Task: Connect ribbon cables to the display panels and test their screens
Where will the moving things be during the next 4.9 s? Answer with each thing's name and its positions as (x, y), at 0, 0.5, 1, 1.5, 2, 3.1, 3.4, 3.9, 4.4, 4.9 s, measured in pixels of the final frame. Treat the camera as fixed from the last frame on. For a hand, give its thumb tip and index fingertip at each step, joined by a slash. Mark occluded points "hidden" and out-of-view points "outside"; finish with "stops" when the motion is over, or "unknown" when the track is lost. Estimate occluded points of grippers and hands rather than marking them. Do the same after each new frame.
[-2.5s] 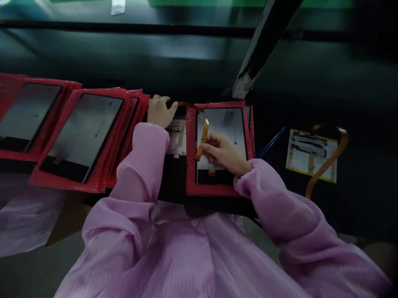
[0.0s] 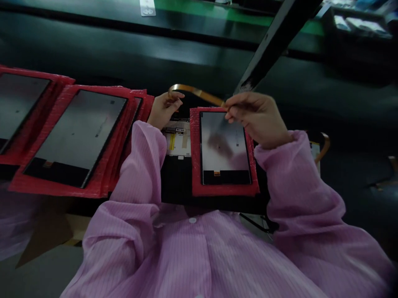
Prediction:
orange ribbon cable: (197, 92) (203, 116) (206, 118) (207, 112) (215, 90) (247, 91) (243, 101) (236, 104) (230, 111) (214, 131)
gray plastic tester box: (177, 138) (177, 138) (177, 138) (171, 133) (171, 128) (176, 105) (177, 104) (180, 102) (184, 98) (187, 97)
left hand: (182, 101)/(184, 98) (177, 109)/(186, 103) (173, 137)/(164, 119) (182, 149)/(167, 131) (185, 145)/(167, 127) (164, 118)/(178, 97) (179, 113)/(165, 101) (176, 113)/(165, 95) (183, 122)/(166, 91) (180, 121)/(171, 85)
right hand: (229, 111)/(228, 103) (216, 154)/(212, 153) (211, 154)/(214, 156) (215, 147)/(216, 150) (224, 124)/(229, 126) (239, 131)/(237, 133) (232, 148)/(235, 151) (228, 154)/(230, 156) (232, 155)/(231, 155) (227, 175)/(225, 175)

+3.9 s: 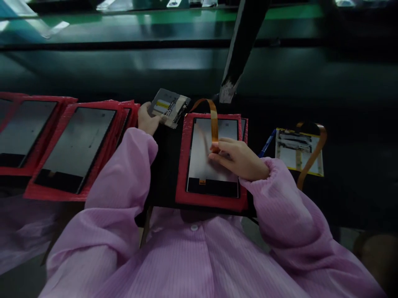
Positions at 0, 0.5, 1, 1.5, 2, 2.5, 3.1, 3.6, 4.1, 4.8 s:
orange ribbon cable: (211, 104) (211, 112) (197, 133) (172, 156) (181, 148) (187, 142) (184, 150) (183, 152) stops
gray plastic tester box: (169, 108) (172, 103) (175, 102) (175, 102) (173, 105) stops
left hand: (165, 119)/(154, 102) (172, 126)/(155, 99) (170, 125)/(160, 92) (161, 121)/(168, 83) (170, 176)/(175, 173) (197, 193)/(203, 182) (196, 192)/(198, 186) (196, 192)/(199, 186) (197, 192)/(198, 186) (196, 194)/(201, 186)
right hand: (209, 154)/(212, 157) (217, 155)/(217, 156) (213, 176)/(210, 176) (195, 187)/(196, 186) (190, 171)/(197, 168) (199, 170)/(204, 171) (203, 175)/(204, 176) (205, 177)/(203, 178) (204, 177)/(202, 179) (203, 177)/(201, 181)

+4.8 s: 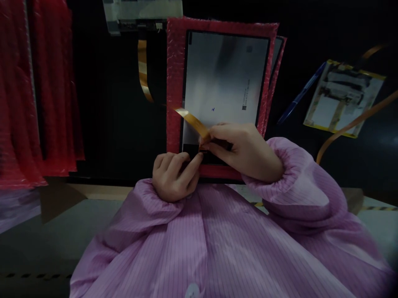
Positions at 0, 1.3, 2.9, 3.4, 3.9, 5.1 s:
orange ribbon cable: (169, 107) (169, 107) (184, 114) (174, 114) (157, 111) (159, 110)
silver-backed display panel: (225, 96) (225, 96) (223, 107) (217, 112) (220, 108) (185, 78)
left hand: (195, 164)/(202, 155) (194, 164)/(203, 155) (200, 156)/(201, 145) (184, 160)/(181, 135) (174, 164)/(182, 142) (78, 45)/(94, 26)

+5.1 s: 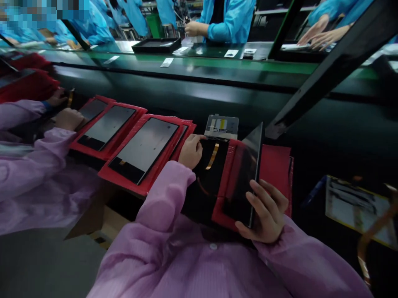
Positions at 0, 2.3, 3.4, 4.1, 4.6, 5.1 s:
silver-backed display panel: (250, 172) (257, 188) stops
yellow-edged tester with ribbon cable: (359, 211) (359, 211) (352, 210) outside (156, 168) (73, 150)
right hand: (237, 217)/(246, 193) (281, 242)/(291, 220) (383, 189)/(365, 191) outside (366, 177)/(325, 181) (316, 172)/(301, 177)

